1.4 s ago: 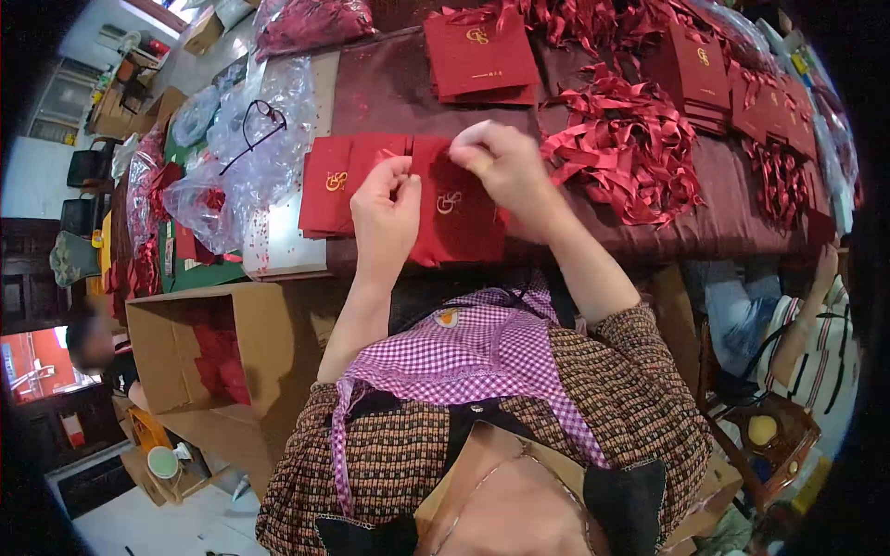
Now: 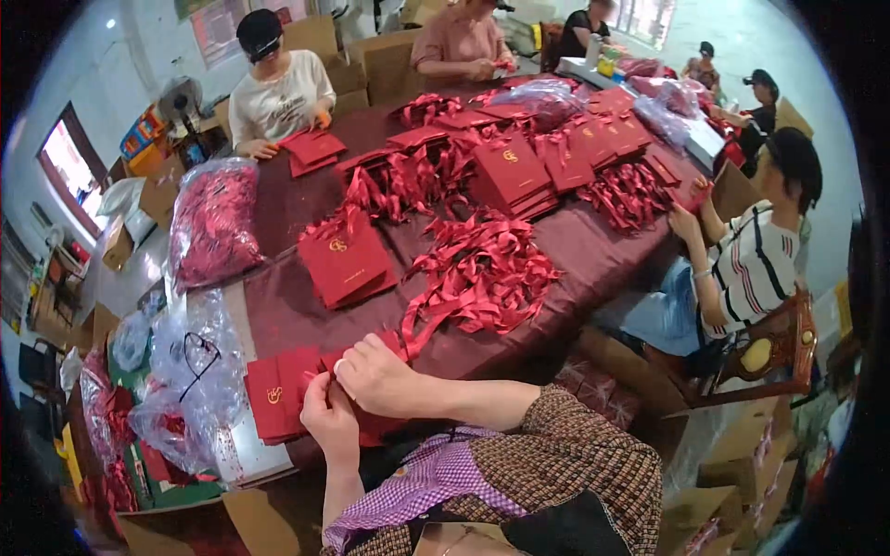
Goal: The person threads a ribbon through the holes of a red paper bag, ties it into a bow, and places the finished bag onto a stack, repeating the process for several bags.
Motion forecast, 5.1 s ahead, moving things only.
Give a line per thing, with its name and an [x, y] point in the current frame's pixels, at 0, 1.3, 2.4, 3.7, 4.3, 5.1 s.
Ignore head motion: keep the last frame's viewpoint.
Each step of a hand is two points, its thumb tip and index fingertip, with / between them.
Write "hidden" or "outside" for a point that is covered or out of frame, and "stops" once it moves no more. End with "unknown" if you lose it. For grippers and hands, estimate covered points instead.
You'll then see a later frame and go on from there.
red paper bag with gold logo: [373, 403] [413, 391] [400, 387] [397, 377] stops
red satin ribbon: [407, 341] [446, 341] [430, 343] [436, 337] stops
left hand: [332, 382]/[329, 376] [371, 364]/[369, 359] [375, 377]/[370, 367] [365, 373]/[363, 359] stops
right hand: [350, 383]/[351, 375] [392, 353]/[392, 347] [386, 367]/[387, 360] [377, 349]/[379, 343] [380, 347]/[382, 343] [377, 357]/[379, 353]

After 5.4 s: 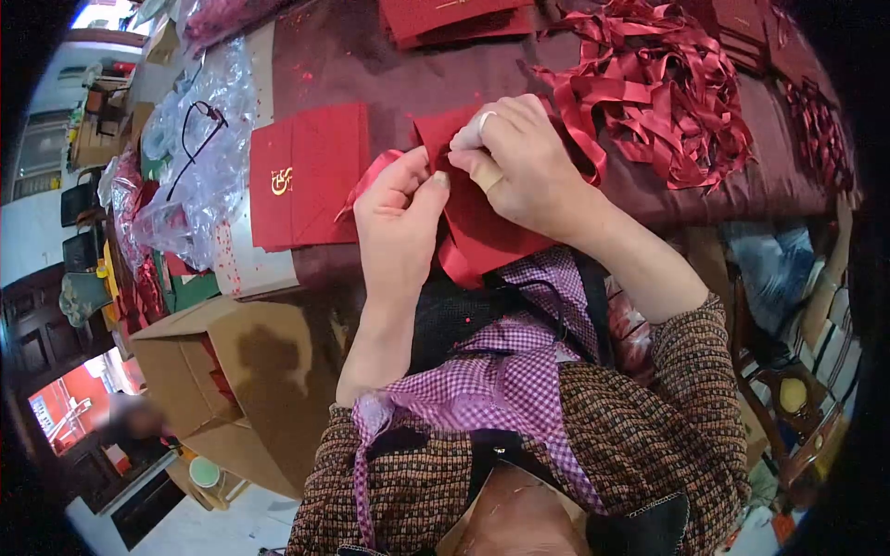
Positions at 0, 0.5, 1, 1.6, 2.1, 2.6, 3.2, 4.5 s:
red paper bag with gold logo: [480, 202] [469, 183] [456, 190] [462, 202] [470, 220] [482, 222] [473, 245] [477, 220]
red satin ribbon: [587, 146] [578, 166] [581, 163] [577, 164] [579, 168] [581, 161] [408, 183] [444, 156]
left hand: [443, 175]/[435, 146] [437, 194]/[426, 172] [399, 187]/[398, 165] [418, 191]/[414, 168] [428, 199]/[418, 169] [427, 194]/[425, 168] [363, 186]/[374, 180] [401, 215]/[386, 199]
right hand: [460, 157]/[475, 151] [449, 174]/[463, 172] [467, 184]/[468, 175] [438, 179]/[448, 170] [449, 182]/[455, 169] [465, 185]/[465, 172] [482, 164]/[462, 161] [451, 134]/[426, 125]

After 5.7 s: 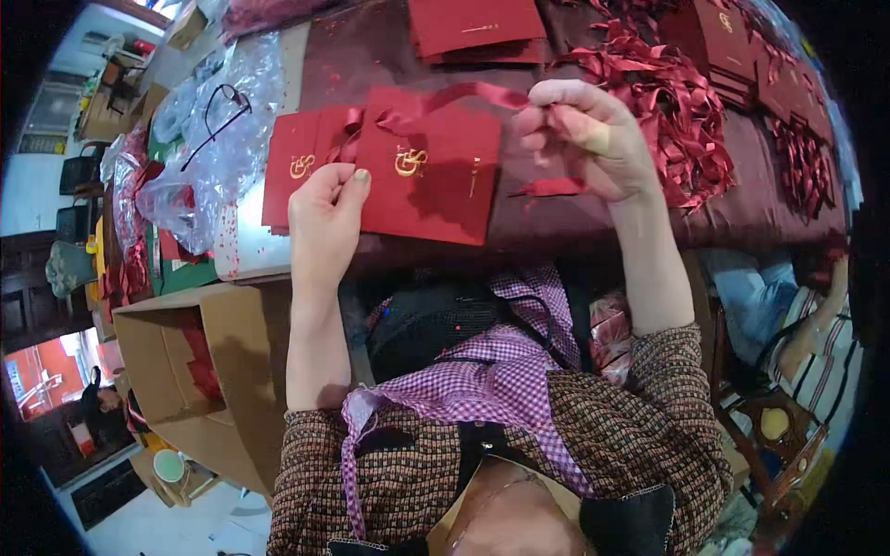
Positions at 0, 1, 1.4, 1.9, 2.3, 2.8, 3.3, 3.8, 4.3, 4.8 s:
red paper bag with gold logo: [428, 167] [441, 149] [439, 154] [442, 154] [448, 146] [455, 129] [469, 143] [473, 159] [493, 249] [483, 308]
red satin ribbon: [473, 93] [418, 137] [420, 130] [424, 132] [427, 130] [437, 129] [451, 147] [456, 156] [435, 185] [397, 243]
left hand: [363, 174]/[364, 177] [386, 183]/[390, 164] [393, 191]/[393, 166] [400, 198]/[400, 170] [409, 201]/[407, 180] [422, 206]/[420, 187] [426, 222]/[424, 211] [424, 228]/[425, 219] [448, 254]/[449, 242] [327, 202]/[336, 206]
right hand: [568, 110]/[535, 94] [454, 197]/[460, 187] [438, 197]/[443, 192] [430, 196]/[440, 190] [429, 192]/[446, 189] [442, 188]/[461, 190] [458, 231]/[475, 215] [473, 236]/[476, 219] [491, 249]/[464, 201] [491, 273]/[498, 264]

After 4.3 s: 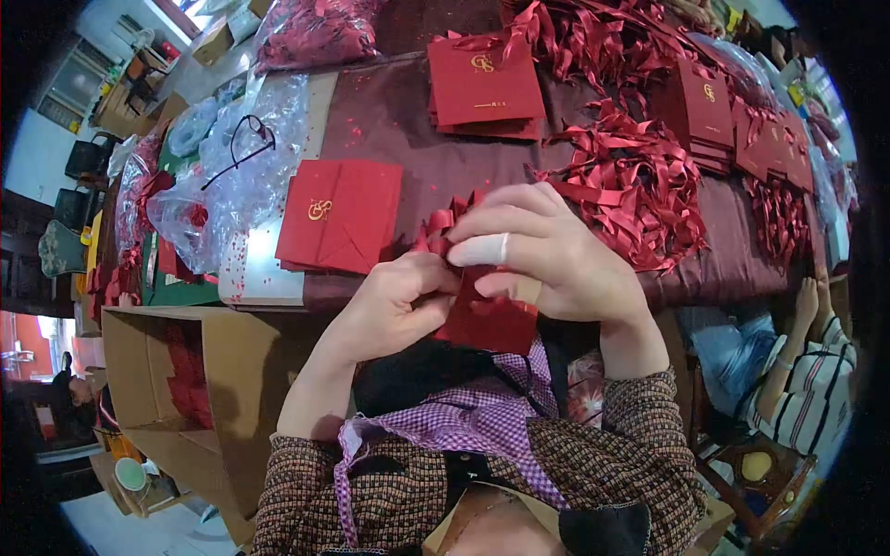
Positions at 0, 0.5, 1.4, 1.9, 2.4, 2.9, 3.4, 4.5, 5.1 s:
red paper bag with gold logo: [487, 299] [476, 347] [480, 217] [636, 177] [671, 149] [664, 33] [485, 73] [484, 80] [461, 65]
red satin ribbon: [442, 243] [405, 288] [473, 155] [556, 122] [635, 125] outside [490, 45] [479, 42] hidden
stack of red bags with ribbon handles: [485, 85] [485, 85] [485, 85] [485, 85] [485, 85] [485, 85] [485, 85] [483, 98] [461, 49]
left hand: [447, 302]/[450, 292] [349, 245]/[357, 250] [418, 164]/[447, 185] [517, 61]/[488, 53] outside [461, 69]/[468, 48] [433, 65]/[422, 77] [462, 68]/[463, 77] [414, 62]/[401, 46]
right hand: [486, 298]/[468, 257] [484, 318]/[491, 311] [557, 256]/[502, 213] [679, 231]/[679, 188] [701, 181]/[699, 155] [681, 49]/[676, 31] [513, 112]/[493, 84] [506, 71]/[502, 73] [501, 68]/[513, 17]

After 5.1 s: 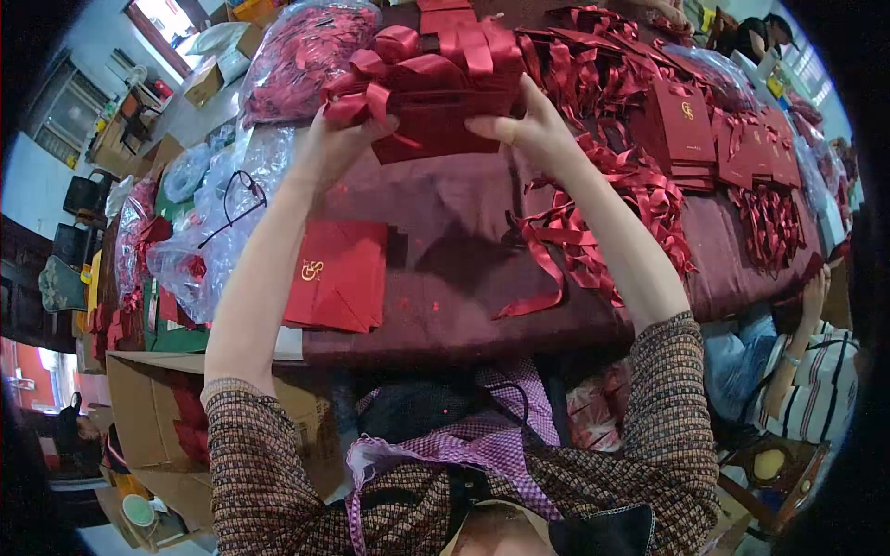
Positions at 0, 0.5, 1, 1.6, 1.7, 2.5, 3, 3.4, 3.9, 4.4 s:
red paper bag with gold logo: [434, 128] [435, 158] [445, 135] [445, 137] [454, 151] [459, 141] [445, 137] stops
stack of red bags with ribbon handles: [434, 108] [435, 139] [447, 143] [448, 147] [454, 159] [459, 158] [449, 150] stops
red paper bag with gold logo: [337, 274] [337, 274] [337, 274] [337, 274] [337, 274] [337, 274] [337, 274] [349, 281] [381, 292] [395, 291]
red satin ribbon: [552, 278] [552, 278] [552, 278] [552, 278] [552, 278] [532, 247] [533, 226] [495, 226] [498, 219] [498, 227]
left hand: [390, 123]/[377, 105] [418, 167]/[422, 130] [408, 121]/[386, 143] [398, 73]/[382, 62] [446, 121]/[430, 75] [461, 139]/[439, 94] [290, 178]/[279, 189] [316, 253]/[299, 248] [342, 251]/[333, 244] [353, 255]/[350, 241]
right hand: [473, 126]/[483, 67] [457, 160]/[471, 113] [453, 123]/[456, 115] [455, 128]/[462, 117] [455, 129]/[460, 115] [510, 316]/[508, 300] [469, 274]/[465, 256] [374, 257]/[370, 247] [392, 243]/[393, 237] [388, 253]/[394, 244]

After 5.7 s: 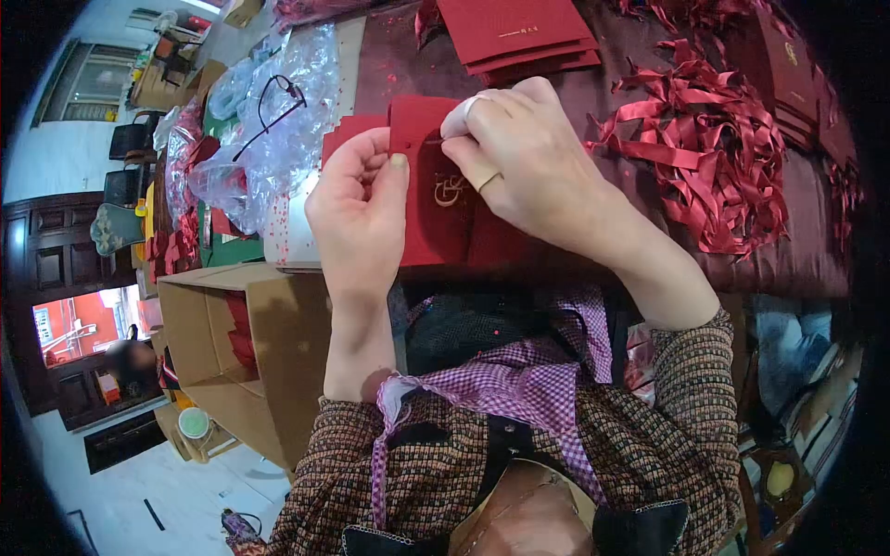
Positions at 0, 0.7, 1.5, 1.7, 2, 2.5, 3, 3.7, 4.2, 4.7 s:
red paper bag with gold logo: [459, 192] [464, 191] [476, 207] [476, 208] [486, 214] [464, 214] [488, 211] [404, 181] [424, 166] [437, 141]
red satin ribbon: [601, 139] [591, 146] [611, 139] [608, 142] [618, 140] [408, 136] [471, 148] [433, 110] [450, 88] [450, 108]
left hand: [404, 158]/[397, 135] [415, 161]/[405, 143] [413, 169]/[409, 136] [417, 174]/[416, 144] [415, 180]/[420, 164] [328, 146]/[336, 141] [418, 215]/[403, 200] [326, 178]/[335, 181] [361, 190]/[347, 185] [379, 169]/[376, 162]
right hand: [453, 148]/[470, 140] [449, 150]/[464, 144] [473, 158]/[481, 155] [464, 166]/[476, 161] [465, 170]/[464, 140] [488, 118]/[476, 119] [475, 118]/[450, 109] [529, 91]/[484, 90] [538, 37]/[515, 29] [503, 81]/[476, 80]

